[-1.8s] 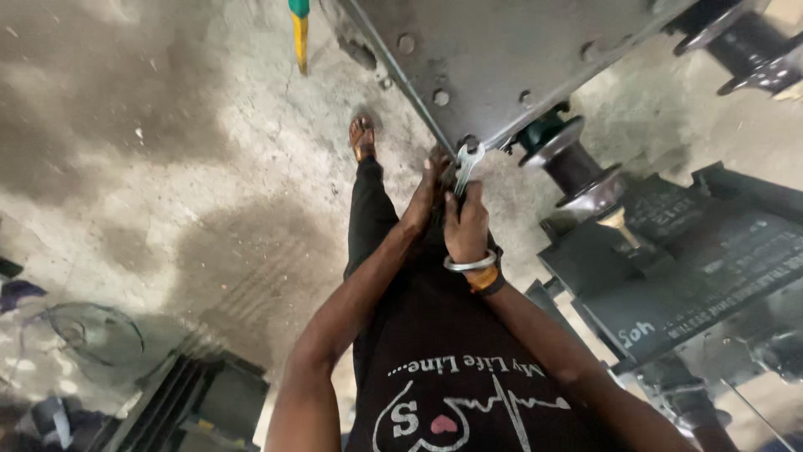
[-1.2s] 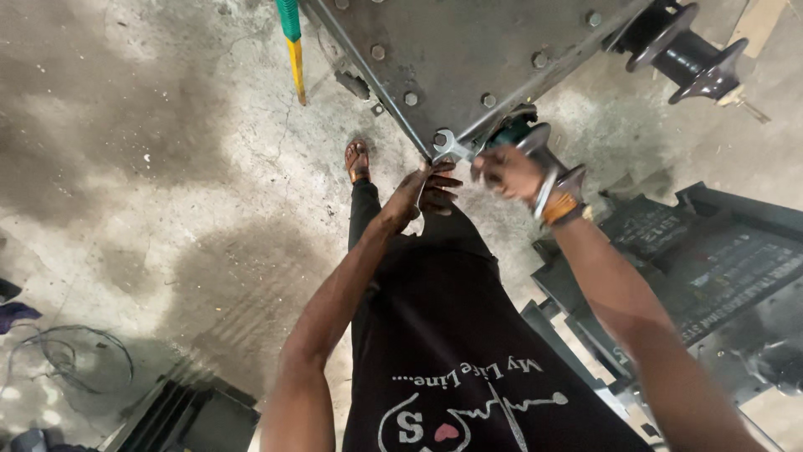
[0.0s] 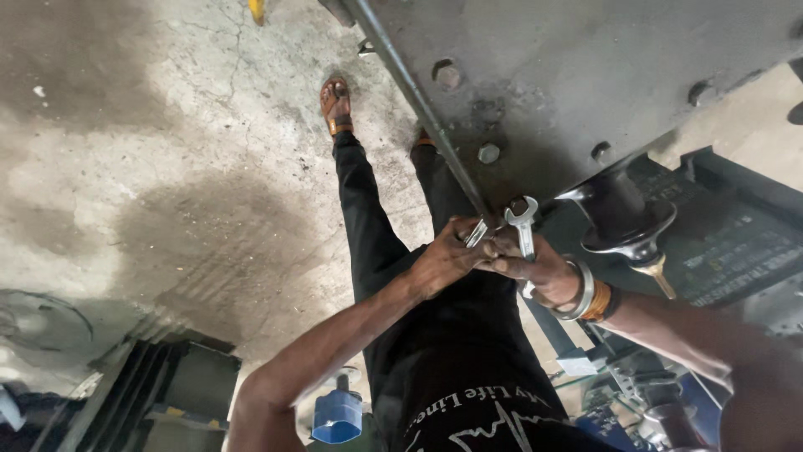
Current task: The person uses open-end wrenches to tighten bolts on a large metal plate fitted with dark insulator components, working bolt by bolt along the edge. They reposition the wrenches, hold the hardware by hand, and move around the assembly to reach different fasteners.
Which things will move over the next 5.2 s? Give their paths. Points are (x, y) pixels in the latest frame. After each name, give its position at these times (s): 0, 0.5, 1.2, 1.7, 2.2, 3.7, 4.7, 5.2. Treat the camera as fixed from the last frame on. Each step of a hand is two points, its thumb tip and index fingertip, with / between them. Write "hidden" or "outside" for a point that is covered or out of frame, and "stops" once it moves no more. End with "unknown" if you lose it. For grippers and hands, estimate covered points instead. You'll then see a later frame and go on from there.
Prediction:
silver open-end wrench: (526, 246) (517, 251) (465, 214) (635, 273) (654, 230) (617, 63) (557, 141) (568, 128)
silver open-end wrench: (476, 235) (480, 235) (453, 209) (420, 216) (491, 164) (509, 149) hidden hidden
left hand: (498, 248)/(501, 227) (492, 252)/(489, 231) (469, 221)/(495, 183) (434, 219)/(443, 201) (498, 125)/(503, 106) (511, 100)/(516, 89) (509, 110)/(504, 74) (528, 125)/(526, 116)
right hand: (492, 258)/(476, 231) (493, 252)/(476, 248) (464, 230)/(471, 202) (632, 283)/(625, 270) (657, 247)/(665, 235) (593, 62)/(608, 19) (440, 192)/(442, 184) (449, 69)/(416, 7)

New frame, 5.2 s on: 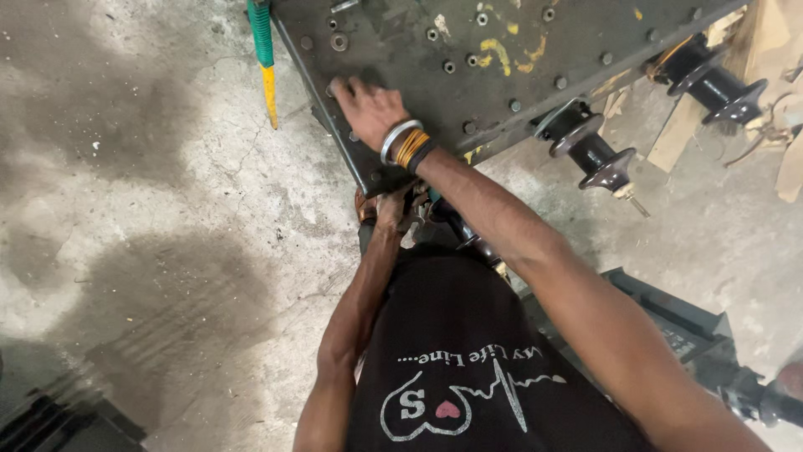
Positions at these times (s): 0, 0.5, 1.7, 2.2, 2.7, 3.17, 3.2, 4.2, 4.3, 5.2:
silver open-end wrench: (415, 150) (422, 142) (448, 192) (435, 184) (461, 156) (394, 166) (396, 176) (456, 133) (442, 107) (507, 145)
silver open-end wrench: hidden hidden (420, 189) (419, 188) (418, 203) (418, 202) (418, 202) (419, 200) (421, 199) (381, 217)
left hand: (418, 173)/(417, 168) (415, 171)/(418, 169) (418, 154)/(420, 148) (414, 155)/(424, 161) (406, 171)/(415, 166) (396, 172)/(410, 174) (395, 173)/(410, 175) (412, 149)/(415, 161) (411, 145)/(415, 157) (403, 219)/(408, 207)
right hand: (344, 102)/(325, 68) (392, 60)/(389, 35) (459, 206)/(446, 201) (435, 196)/(424, 203) (487, 157)/(495, 166) (355, 174)/(355, 177) (353, 199)/(355, 197) (499, 107)/(481, 108) (461, 82)/(434, 85) (514, 177)/(498, 181)

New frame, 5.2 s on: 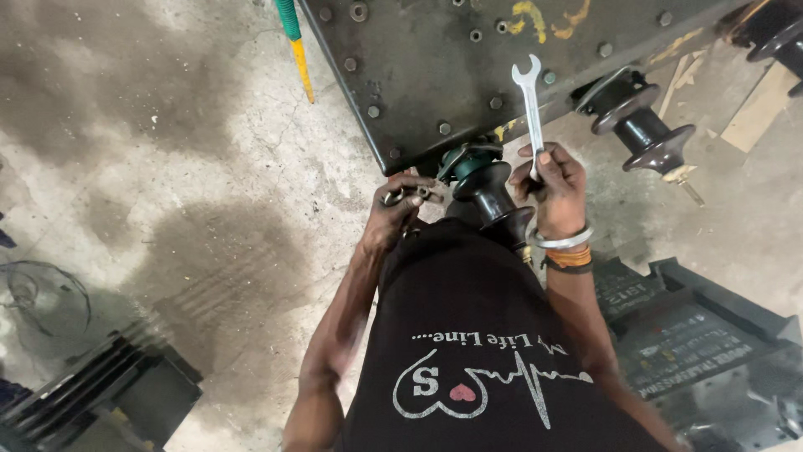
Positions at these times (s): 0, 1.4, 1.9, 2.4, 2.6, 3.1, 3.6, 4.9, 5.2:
silver open-end wrench: (533, 122) (383, 78) stops
silver open-end wrench: (401, 195) (351, 173) (350, 164) (348, 155) hidden hidden hidden hidden hidden
left hand: (424, 198)/(430, 185) (387, 130)/(387, 100) (389, 124)/(390, 100) (393, 125)/(395, 104) (390, 126)/(394, 107) stops
right hand: (543, 156)/(526, 160) outside (487, 158)/(483, 155) (432, 149)/(428, 140) (432, 150)/(426, 133) (445, 120)/(436, 111) (445, 126)/(428, 121) (434, 152)/(432, 120) (447, 117)/(444, 116)

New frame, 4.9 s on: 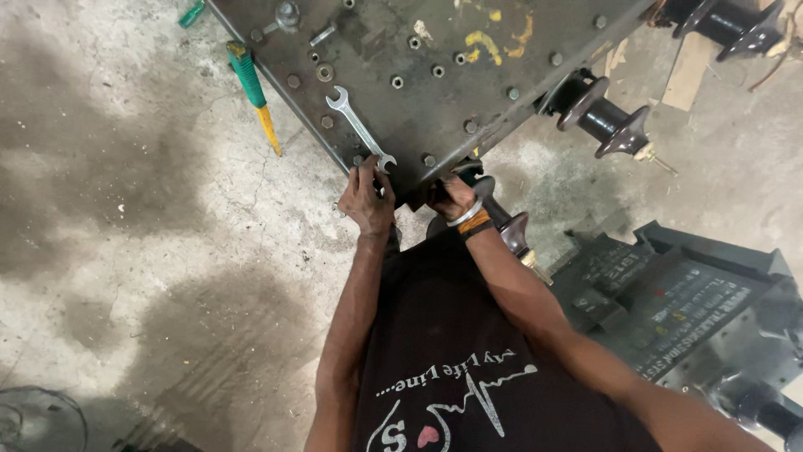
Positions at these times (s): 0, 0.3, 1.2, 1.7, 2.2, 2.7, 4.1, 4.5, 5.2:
silver open-end wrench: hidden hidden hidden hidden (361, 182) (412, 158) (443, 190) (434, 185) (418, 190)
left hand: (375, 168)/(376, 155) (371, 168)/(375, 155) (375, 167)/(376, 155) (375, 166)/(376, 153) (406, 168)/(415, 154) (409, 148)/(401, 143) (389, 176)/(391, 163) (404, 184)/(401, 173) (411, 166)/(408, 151)
right hand: (418, 182)/(410, 153) (423, 148)/(419, 146) (425, 147)/(416, 142) (428, 148)/(423, 146) (447, 142)/(430, 151) (438, 144)/(421, 155) (453, 201)/(445, 206) (442, 201)/(434, 203) (417, 198)/(409, 182)

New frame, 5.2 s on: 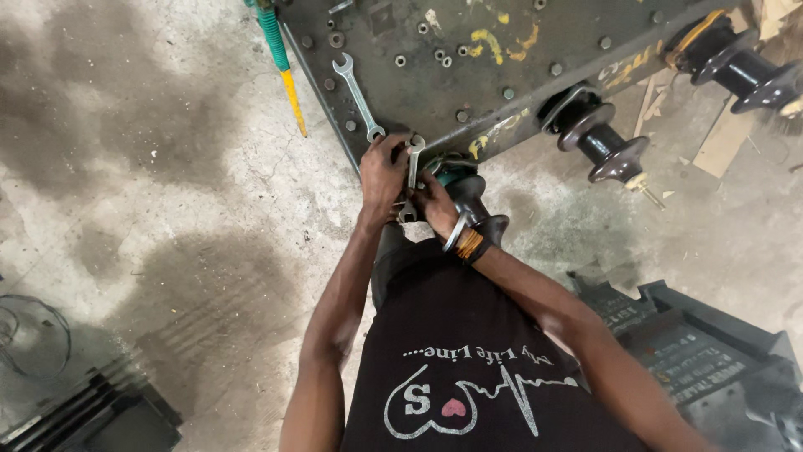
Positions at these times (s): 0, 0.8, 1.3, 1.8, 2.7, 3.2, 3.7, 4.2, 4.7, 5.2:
silver open-end wrench: (412, 178) (402, 177) (457, 155) (406, 175) (457, 138) (439, 173) (409, 176) (422, 147) (435, 117) (453, 180)
left hand: (406, 150)/(406, 135) (411, 136)/(406, 134) (404, 143)/(404, 139) (403, 165)/(413, 160) (417, 171)/(416, 162) (395, 204)/(404, 193) (334, 167)/(340, 157) (295, 135)/(300, 121) (378, 134)/(384, 119) (352, 127)/(360, 119)
right hand: (408, 185)/(405, 169) (397, 186)/(395, 168) (475, 151)/(470, 155) (381, 199)/(373, 183) (506, 123)/(489, 125) (444, 195)/(436, 202) (383, 193)/(379, 194) (389, 110)/(372, 140) (498, 98)/(462, 102) (444, 194)/(435, 201)

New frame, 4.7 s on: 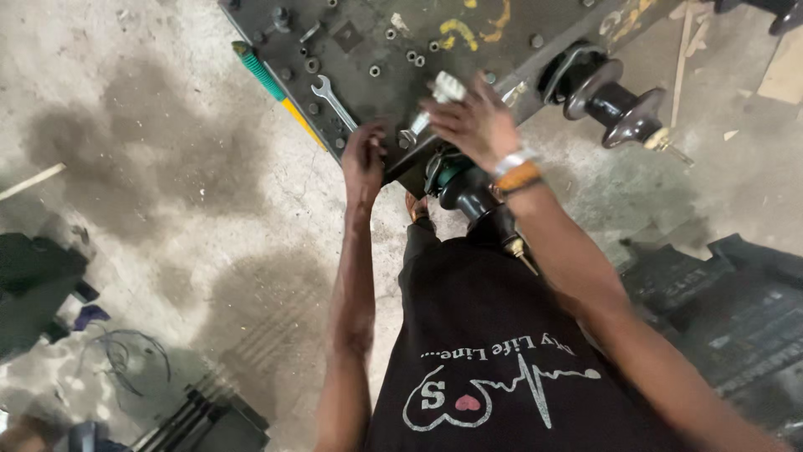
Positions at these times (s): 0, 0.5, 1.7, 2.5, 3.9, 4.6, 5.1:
silver open-end wrench: (427, 114) (458, 172) (566, 193) (545, 173) (602, 211) (628, 226) hidden
left hand: (375, 142)/(378, 127) (349, 141)/(355, 131) (377, 153)/(380, 143) (371, 161)/(375, 149) (379, 143)/(365, 158) (378, 162)/(365, 165) (367, 168)/(359, 161)
right hand: (486, 82)/(452, 93) (451, 188)/(444, 196) (562, 206)/(566, 183) (550, 188)/(541, 178) (601, 222)/(594, 211) (627, 229)/(617, 221) (714, 251)/(703, 251)

